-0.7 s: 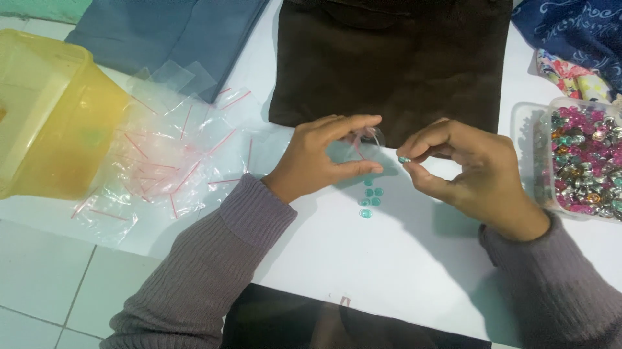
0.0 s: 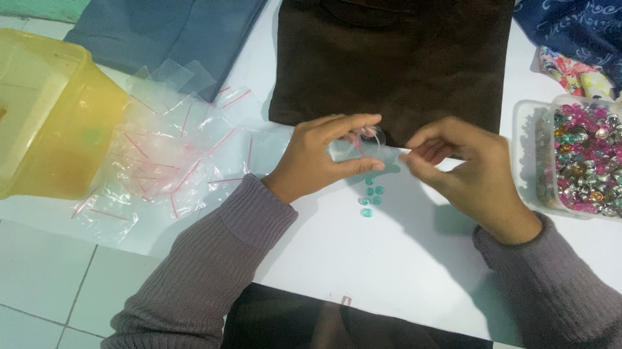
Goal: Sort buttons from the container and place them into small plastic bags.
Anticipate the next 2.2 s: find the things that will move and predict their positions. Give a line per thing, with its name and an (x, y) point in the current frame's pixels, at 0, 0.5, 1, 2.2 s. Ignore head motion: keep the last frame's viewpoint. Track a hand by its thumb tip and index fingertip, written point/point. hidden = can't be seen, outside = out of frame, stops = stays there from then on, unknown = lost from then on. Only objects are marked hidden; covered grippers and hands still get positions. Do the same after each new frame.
small clear zip bag: (358, 144) (355, 140) (357, 140) (350, 128)
teal button: (379, 190) (378, 190) (392, 188) hidden
left hand: (380, 168)/(377, 119) (375, 162)/(374, 116) (376, 165)/(375, 117) (371, 147)/(365, 102)
right hand: (404, 155)/(411, 149) (384, 198)/(386, 194) (397, 196)/(419, 189) (380, 186)/(371, 186)

